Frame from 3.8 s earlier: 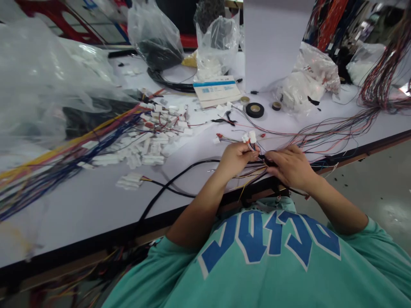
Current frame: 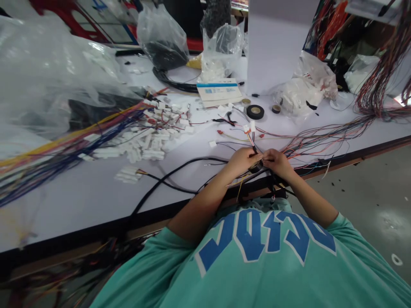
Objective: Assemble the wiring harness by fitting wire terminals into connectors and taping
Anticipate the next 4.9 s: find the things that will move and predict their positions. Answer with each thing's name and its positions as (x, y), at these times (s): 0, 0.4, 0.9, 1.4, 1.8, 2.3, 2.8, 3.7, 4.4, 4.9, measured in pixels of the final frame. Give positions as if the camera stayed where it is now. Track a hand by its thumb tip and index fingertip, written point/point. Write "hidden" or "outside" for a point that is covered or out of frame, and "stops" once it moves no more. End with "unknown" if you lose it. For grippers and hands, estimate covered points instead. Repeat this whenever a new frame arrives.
small black tape roll: (256, 168) (261, 164) (255, 149) (256, 162) (256, 164) (262, 168) (271, 159) hidden hidden (252, 149)
left hand: (263, 156)/(260, 161) (261, 155)/(260, 160) (258, 161)/(261, 160) (264, 153)/(264, 153) (263, 156)/(262, 160) (263, 157)/(262, 162) (265, 154)/(262, 159) (259, 157)/(255, 158) (261, 151)/(261, 149) (253, 162)/(254, 156)
right hand: (261, 163)/(258, 160) (263, 177)/(256, 172) (259, 154)/(255, 154) (261, 153)/(260, 150) (268, 167)/(261, 164) (266, 175)/(263, 177) (270, 163)/(267, 159) (263, 153)/(256, 154) (256, 152)/(260, 154) (258, 153)/(259, 149)

